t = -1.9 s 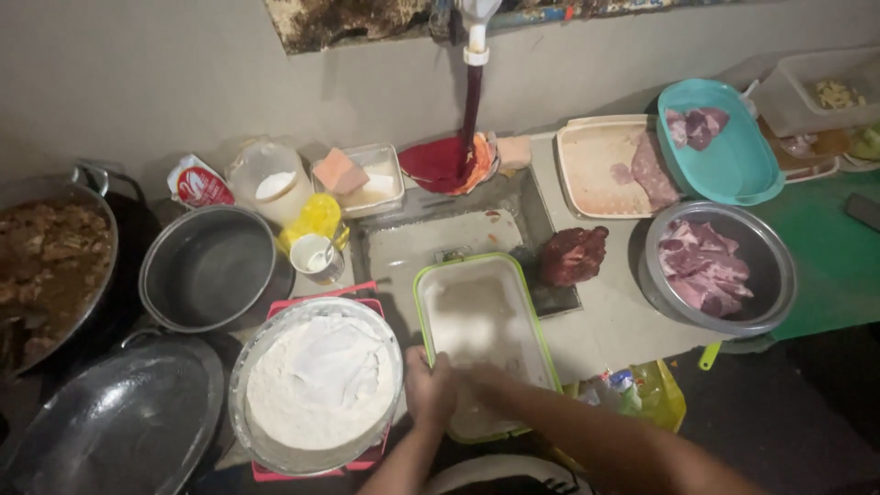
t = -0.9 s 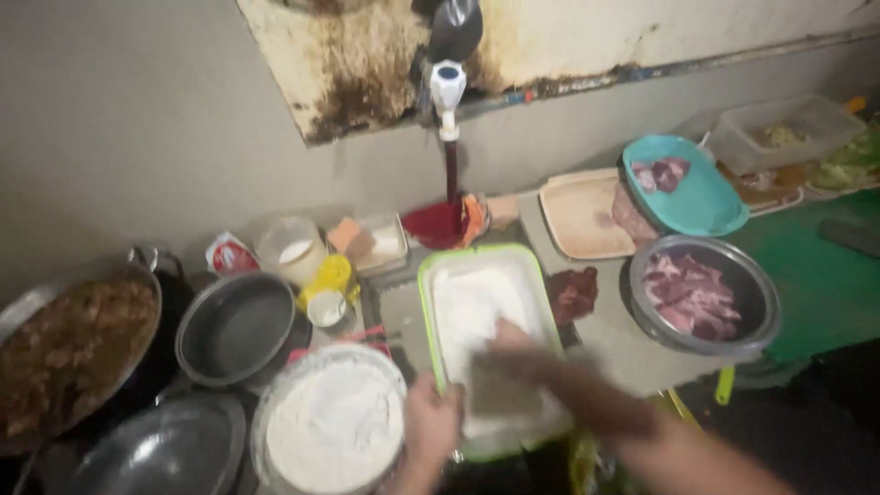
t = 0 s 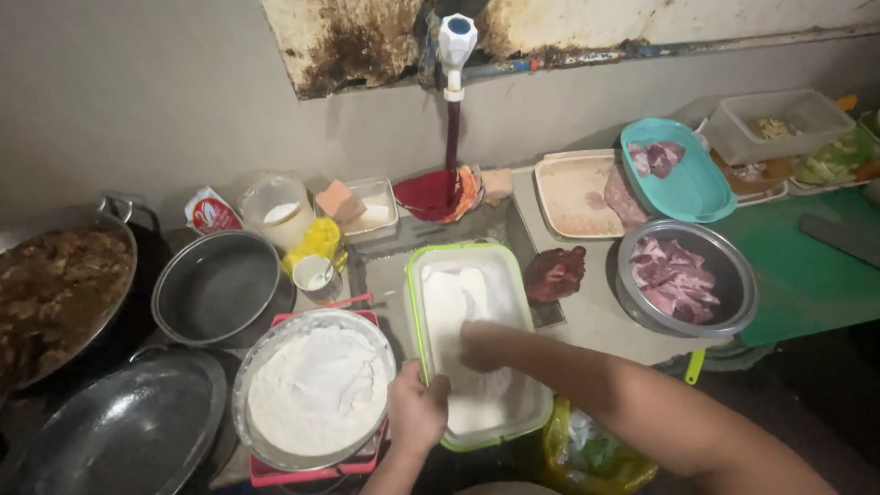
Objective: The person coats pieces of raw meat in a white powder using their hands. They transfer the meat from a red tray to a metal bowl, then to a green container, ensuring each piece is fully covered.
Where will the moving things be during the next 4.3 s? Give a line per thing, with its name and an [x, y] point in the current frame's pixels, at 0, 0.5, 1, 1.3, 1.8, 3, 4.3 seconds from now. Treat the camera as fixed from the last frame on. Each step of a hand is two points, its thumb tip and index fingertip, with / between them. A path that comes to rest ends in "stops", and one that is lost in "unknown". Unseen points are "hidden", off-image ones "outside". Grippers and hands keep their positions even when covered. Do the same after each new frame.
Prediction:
left hand: [440, 381]/[428, 396] [442, 378]/[442, 384] [439, 366]/[438, 377] [452, 371]/[452, 366] [447, 378]/[448, 371] [314, 371]/[318, 360] [249, 311]/[253, 313]
right hand: [474, 352]/[485, 352] [484, 363]/[495, 375] [488, 380]/[493, 385] [470, 366]/[464, 367] [482, 352]/[489, 353] [469, 400]/[467, 356] [461, 385]/[452, 342]

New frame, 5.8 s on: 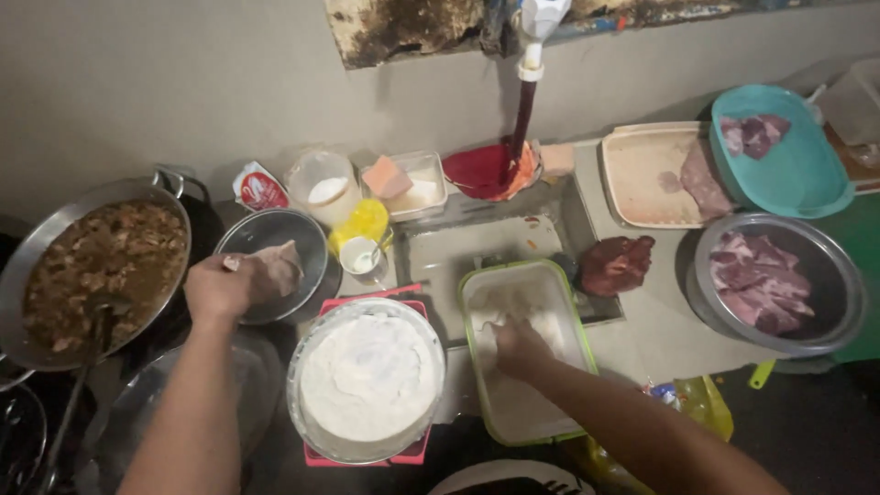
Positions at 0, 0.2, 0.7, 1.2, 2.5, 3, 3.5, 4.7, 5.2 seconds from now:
slice of raw meat: [272, 271] [269, 269] [280, 255] [530, 374] hidden hidden hidden hidden hidden
left hand: [238, 260]/[243, 263] [233, 260]/[240, 264] [269, 255]/[267, 257] [502, 346]/[500, 326] [474, 366]/[459, 346] [476, 368]/[461, 344] [477, 365]/[468, 357] [475, 367]/[465, 349] [476, 366]/[472, 366]
right hand: [494, 351]/[490, 327] [495, 346]/[500, 342] [521, 336]/[525, 333] [545, 308]/[544, 294] [518, 323]/[523, 322] [529, 381]/[541, 366] [504, 365]/[499, 357] [496, 320]/[498, 300] [525, 355]/[534, 346]

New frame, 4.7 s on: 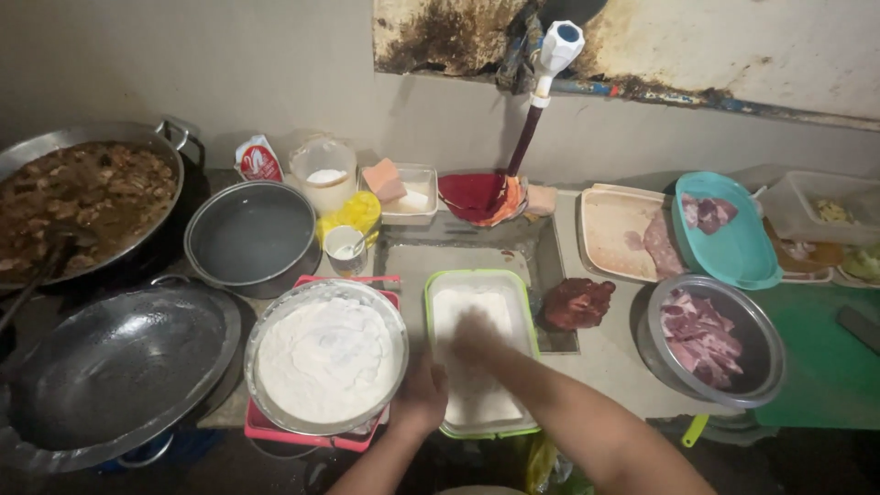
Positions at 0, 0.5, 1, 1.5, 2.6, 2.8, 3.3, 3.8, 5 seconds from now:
green-rimmed rectangular plastic container: [483, 352] [488, 356] [491, 361] [503, 315] [492, 363] stops
left hand: [440, 366]/[432, 349] [440, 366]/[435, 367] [446, 373]/[438, 361] [453, 358]/[439, 335] [448, 384]/[445, 362] [460, 384]/[439, 371] [361, 338]/[340, 329] [360, 327]/[351, 321] [258, 217]/[252, 204]
right hand: [463, 336]/[467, 319] [485, 372]/[496, 364] [466, 365]/[465, 364] [524, 331]/[513, 335] [512, 316]/[510, 314] [491, 376]/[485, 370] [484, 398]/[473, 359] [479, 401]/[473, 363] [489, 408]/[480, 387]

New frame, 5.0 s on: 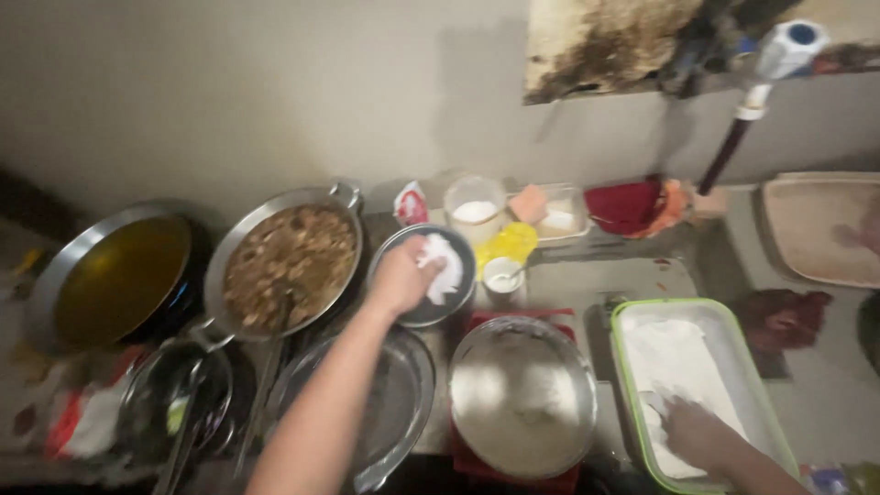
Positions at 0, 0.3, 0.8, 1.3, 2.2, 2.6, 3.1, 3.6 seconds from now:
green-rimmed rectangular plastic container: [694, 392] [694, 392] [694, 392] [694, 392] [694, 392] [694, 392] [678, 381] [684, 379]
slice of raw meat: [440, 268] [433, 270] [433, 266] [434, 261] [444, 262] [643, 299] [691, 431] hidden
left hand: [444, 264]/[434, 251] [428, 274]/[436, 252] [423, 291]/[430, 287] [422, 269]/[432, 251] [429, 267]/[432, 251] [622, 318]/[636, 298] [640, 410]/[609, 381] [639, 408]/[623, 395]
right hand: [672, 434]/[656, 410] [673, 435]/[677, 442] [666, 436]/[660, 418] [667, 435]/[654, 404] [666, 399]/[671, 400] [661, 343]/[676, 335] [666, 377]/[674, 355] [650, 387]/[650, 381]

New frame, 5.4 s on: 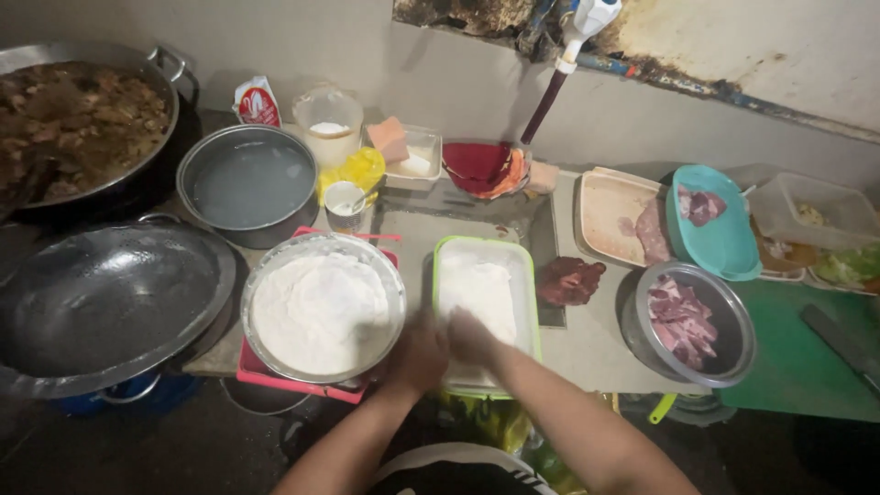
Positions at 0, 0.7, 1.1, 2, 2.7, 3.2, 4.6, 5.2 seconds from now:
slice of raw meat: hidden hidden hidden hidden hidden [313, 264] hidden [249, 153]
left hand: [443, 329]/[436, 324] [440, 336]/[433, 323] [438, 333]/[428, 313] [361, 280]/[358, 285] [348, 278]/[346, 279] [315, 258]/[322, 250] [278, 191]/[274, 198] [249, 134]/[251, 137]
right hand: [454, 325]/[455, 321] [484, 344]/[486, 341] [488, 300]/[496, 298] [467, 360]/[468, 348] [463, 356]/[465, 342] [467, 358]/[470, 348] [461, 350]/[450, 326] [451, 377]/[456, 332]

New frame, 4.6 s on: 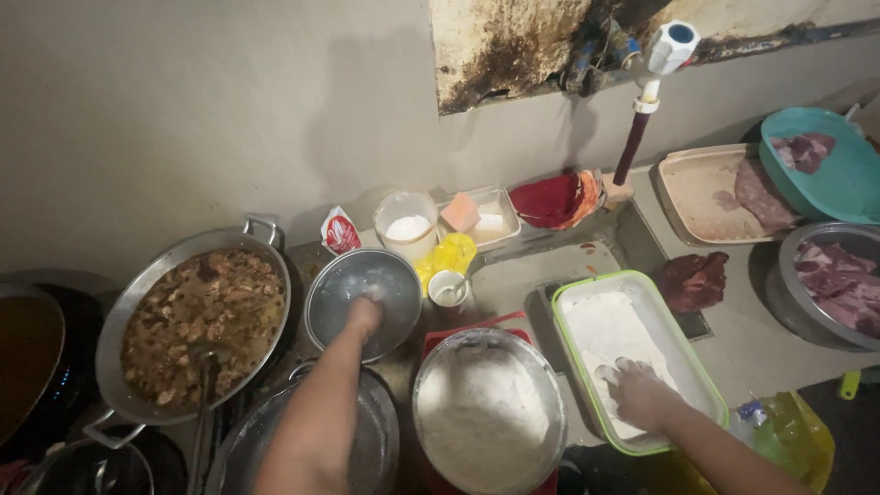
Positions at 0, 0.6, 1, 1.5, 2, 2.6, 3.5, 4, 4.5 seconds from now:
slice of raw meat: hidden [373, 295] [391, 309] [373, 323] [368, 312] [377, 324] [652, 403] hidden hidden
left hand: [380, 298]/[377, 304] [367, 277]/[365, 276] [388, 326]/[385, 316] [363, 307]/[357, 315] [359, 287]/[338, 293] [387, 311]/[348, 299] [612, 375]/[596, 361] [602, 400]/[581, 394] [602, 403]/[584, 398]
right hand: [624, 402]/[598, 377] [620, 429]/[603, 379] [625, 433]/[603, 372] [605, 430]/[599, 378] [580, 339]/[571, 331] [599, 381]/[617, 364] [639, 356]/[639, 340] [602, 380]/[600, 367] [616, 434]/[605, 416]

